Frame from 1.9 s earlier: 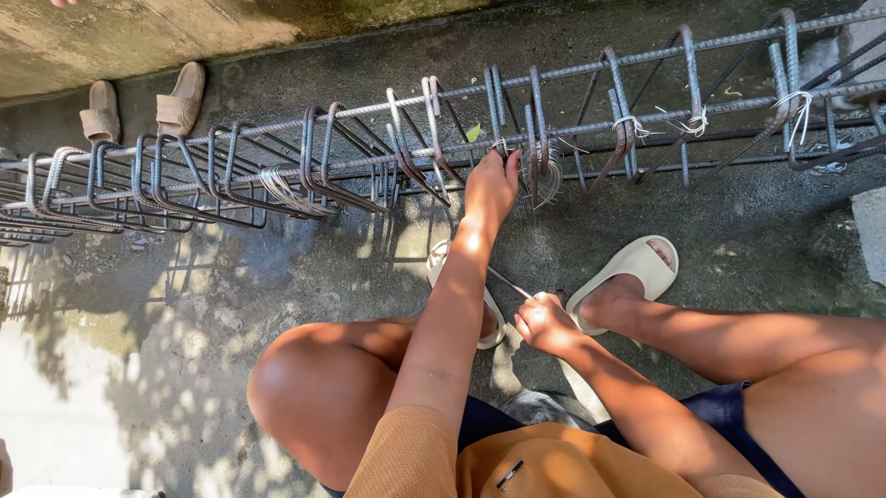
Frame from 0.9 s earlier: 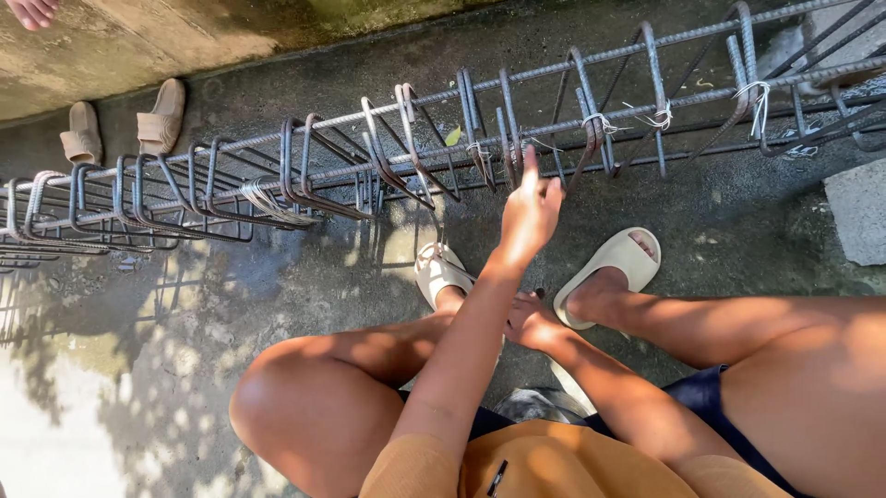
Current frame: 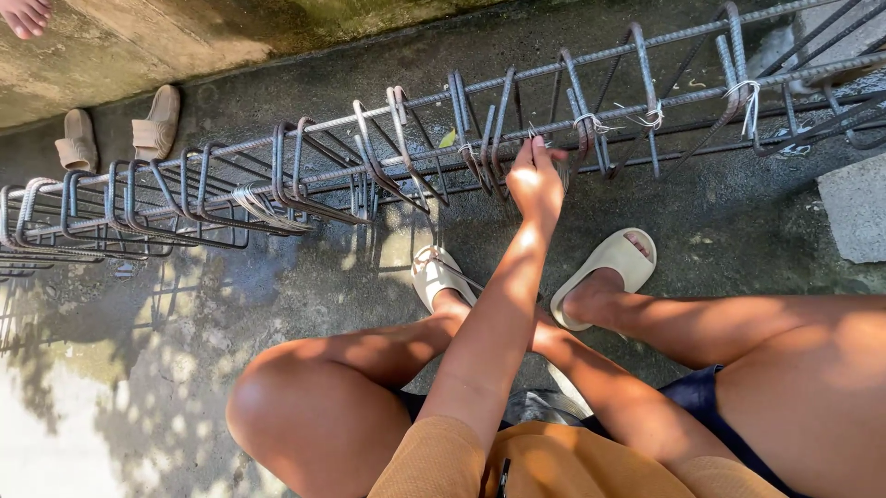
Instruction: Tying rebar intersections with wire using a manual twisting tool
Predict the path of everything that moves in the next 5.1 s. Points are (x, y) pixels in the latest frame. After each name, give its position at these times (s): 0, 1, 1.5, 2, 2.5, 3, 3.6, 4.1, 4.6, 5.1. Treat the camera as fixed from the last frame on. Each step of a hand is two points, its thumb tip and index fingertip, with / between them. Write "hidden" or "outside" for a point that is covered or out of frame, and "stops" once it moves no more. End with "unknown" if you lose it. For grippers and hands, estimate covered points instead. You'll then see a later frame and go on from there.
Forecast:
T-handled metal wire twisting hook: (478, 288) (496, 296) (485, 291) (487, 292) (486, 292) (486, 292) (484, 290) (507, 286) (558, 312) (549, 307)
left hand: (538, 139)/(536, 140) (533, 138)/(522, 145) (519, 109)/(509, 130) (519, 108)/(507, 128) (519, 104)/(512, 132) (518, 102)/(512, 129) (527, 87)/(500, 129) (295, 189)/(290, 193) (262, 213)/(258, 219) (254, 208)/(249, 216)
right hand: (550, 329)/(557, 317) (493, 317)/(504, 321) (495, 318)/(501, 320) (495, 317)/(504, 321) (491, 318)/(503, 320) (490, 318)/(502, 320) (497, 313)/(504, 318) (547, 312)/(562, 307) (584, 338)/(607, 342) (574, 338)/(571, 334)

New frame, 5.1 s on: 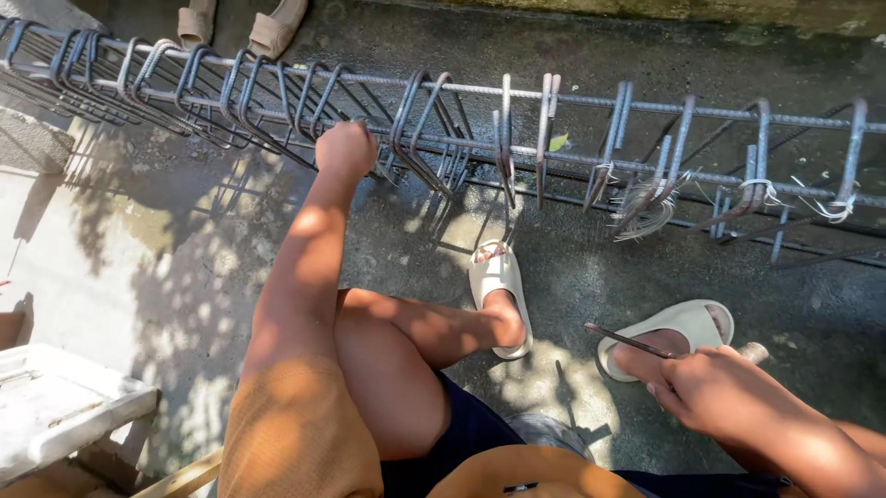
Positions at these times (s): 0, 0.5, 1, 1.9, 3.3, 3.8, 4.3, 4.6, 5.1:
T-handled metal wire twisting hook: (642, 347) (654, 332) (677, 336) (761, 282) (808, 302) (772, 318) (766, 312) (721, 311) (549, 281)
folded piece of tie wire: (371, 149) (346, 115) (393, 58) (710, 256) (734, 306) (721, 307) (719, 298) (673, 233) (613, 193)
left hand: (367, 134)/(357, 141) (343, 112)/(341, 101) (388, 58)/(405, 61) (742, 254)/(752, 259) (728, 302)/(724, 321) (713, 319)/(718, 318) (710, 304)/(714, 304) (665, 243)/(670, 248) (607, 193)/(614, 215)
right hand: (661, 389)/(657, 383) (658, 384)/(676, 377) (672, 360)/(688, 353) (726, 281)/(744, 276) (769, 313)/(756, 306) (768, 343)/(749, 310) (742, 318)/(743, 305) (704, 321)/(725, 318) (567, 289)/(566, 284)

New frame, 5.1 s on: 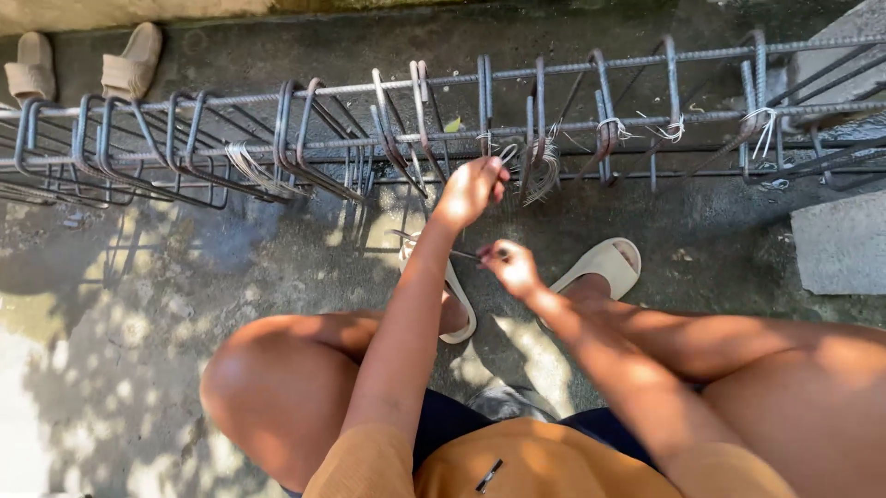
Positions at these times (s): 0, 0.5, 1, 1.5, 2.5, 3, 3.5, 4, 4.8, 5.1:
T-handled metal wire twisting hook: (465, 256) (470, 282) (466, 303) (478, 295) stops
folded piece of tie wire: (501, 159) (506, 196) (520, 191) (497, 126) (596, 82) (595, 103) (571, 112) (564, 130) (559, 132) (542, 141)
rectangular rebar stirrup: (536, 127) (536, 127) (536, 127) (536, 127) (545, 116) stops
left hand: (496, 160)/(508, 180) (504, 197)/(504, 216) (510, 191)/(521, 203) (504, 138)/(508, 134) (546, 179)/(530, 163) (553, 154)/(543, 150) (530, 160)/(521, 138) (537, 151)/(535, 161) (536, 152)/(541, 171) (532, 153)/(541, 162)
right hand: (486, 261)/(484, 257) (481, 303)/(478, 289) (486, 294)/(488, 288) (573, 207)/(568, 186) (594, 126)/(599, 133) (633, 108)/(631, 106) (591, 106)/(581, 116) (577, 109)/(586, 105) (600, 106)/(612, 112) (573, 125)/(581, 137)

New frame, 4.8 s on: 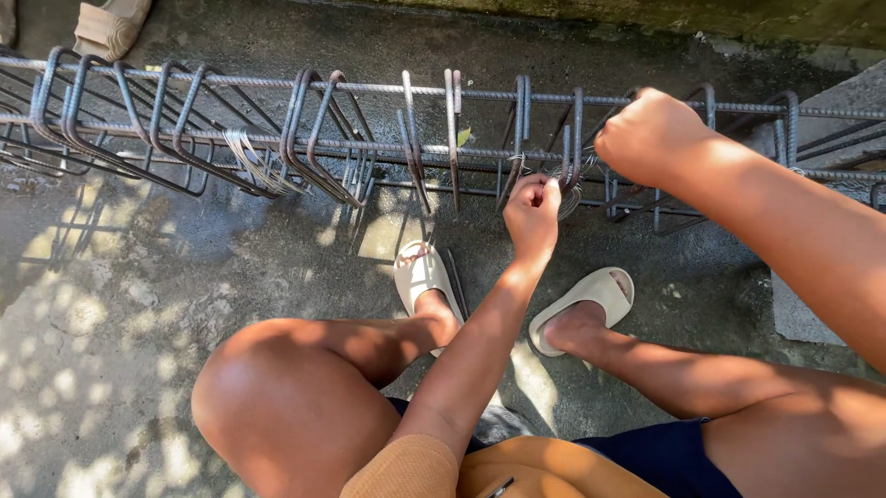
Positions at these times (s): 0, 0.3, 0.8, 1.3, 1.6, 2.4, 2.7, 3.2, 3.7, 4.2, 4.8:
folded piece of tie wire: (579, 169) (562, 175) (565, 186) (563, 183) (565, 169) (555, 156) (552, 148) (560, 163) (571, 155) (576, 157) (586, 154)
left hand: (553, 185)/(555, 203) (551, 186)/(558, 196) (550, 187)/(557, 192) (561, 165)/(552, 175) (586, 146)/(574, 151) (597, 167)/(584, 168) (579, 150)/(572, 141) (511, 164)/(520, 167) (569, 154)/(567, 158) (571, 148)/(562, 158) (581, 150)/(569, 157)
right hand: (624, 149)/(635, 157) (595, 164)/(602, 177) (580, 190)/(571, 197) (543, 191)/(533, 199) (529, 190)/(516, 188) (537, 145)/(522, 146) (534, 149)/(523, 150) (586, 172)/(585, 154) (580, 173)/(586, 166) (567, 197)/(578, 169) (504, 347)/(494, 341)

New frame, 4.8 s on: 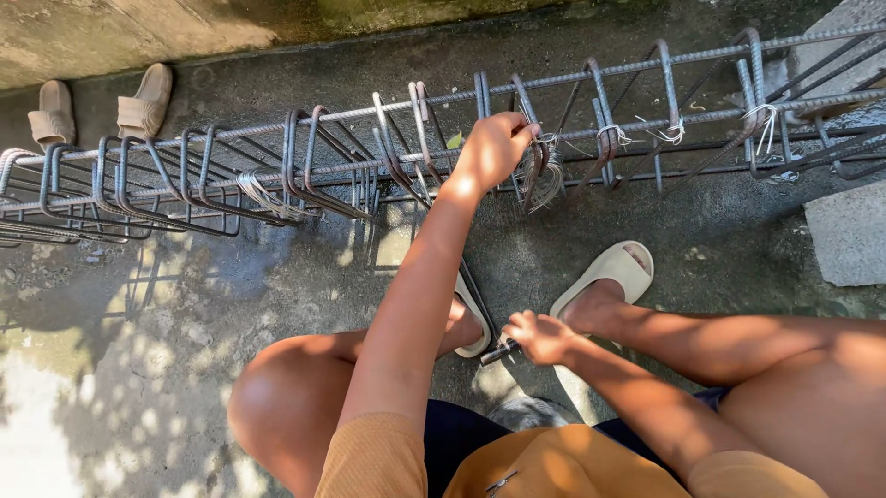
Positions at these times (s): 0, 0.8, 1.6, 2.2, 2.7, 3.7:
T-handled metal wire twisting hook: (483, 308) (472, 316) (614, 302) (603, 271) (623, 220) (592, 158)
left hand: (536, 137)/(530, 145) (463, 171)/(470, 182) (599, 308)/(580, 308) (624, 265)/(607, 261) (517, 173)/(518, 152) (528, 154)/(536, 151)
right hand: (520, 342)/(510, 336) (512, 362)/(512, 350) (729, 335)/(709, 294) (632, 363)/(624, 324) (678, 320)/(640, 266) (654, 149)/(641, 125)

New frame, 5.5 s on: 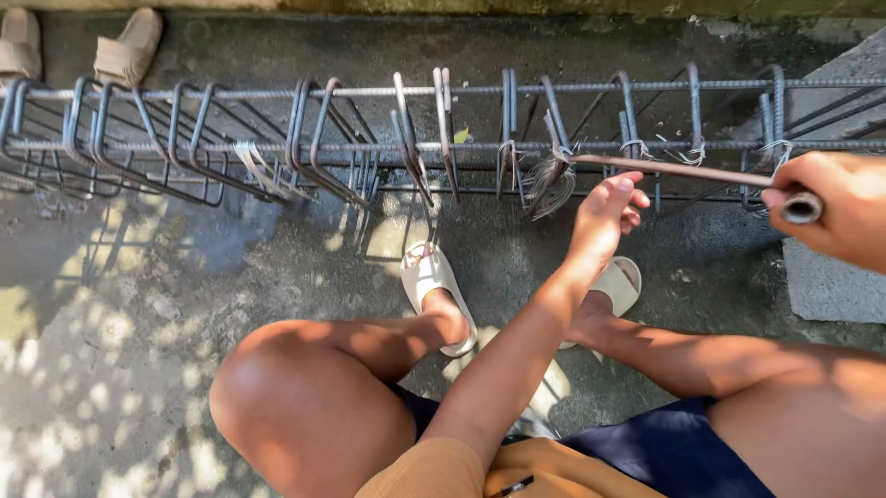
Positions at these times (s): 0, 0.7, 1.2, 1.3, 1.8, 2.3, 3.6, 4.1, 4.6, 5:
T-handled metal wire twisting hook: (685, 172) (621, 242) (570, 248) (563, 246) (572, 245) (593, 254) (626, 221) (608, 234) (541, 247) (507, 226)
left hand: (623, 182)/(638, 176) (612, 210)/(617, 217) (580, 229)/(578, 227) (574, 229)/(574, 225) (596, 250)/(593, 245) (602, 228)/(606, 222) (609, 195)/(612, 192) (601, 215)/(603, 210) (563, 222)/(553, 222) (532, 215)/(523, 208)
right hand: (576, 312)/(592, 297) (657, 298)/(655, 288) (587, 300)/(580, 295) (575, 293)/(564, 290) (542, 298)/(549, 295) (608, 318)/(619, 313) (698, 263)/(704, 256) (630, 300)/(647, 295) (526, 303)/(536, 303) (471, 278)/(471, 280)

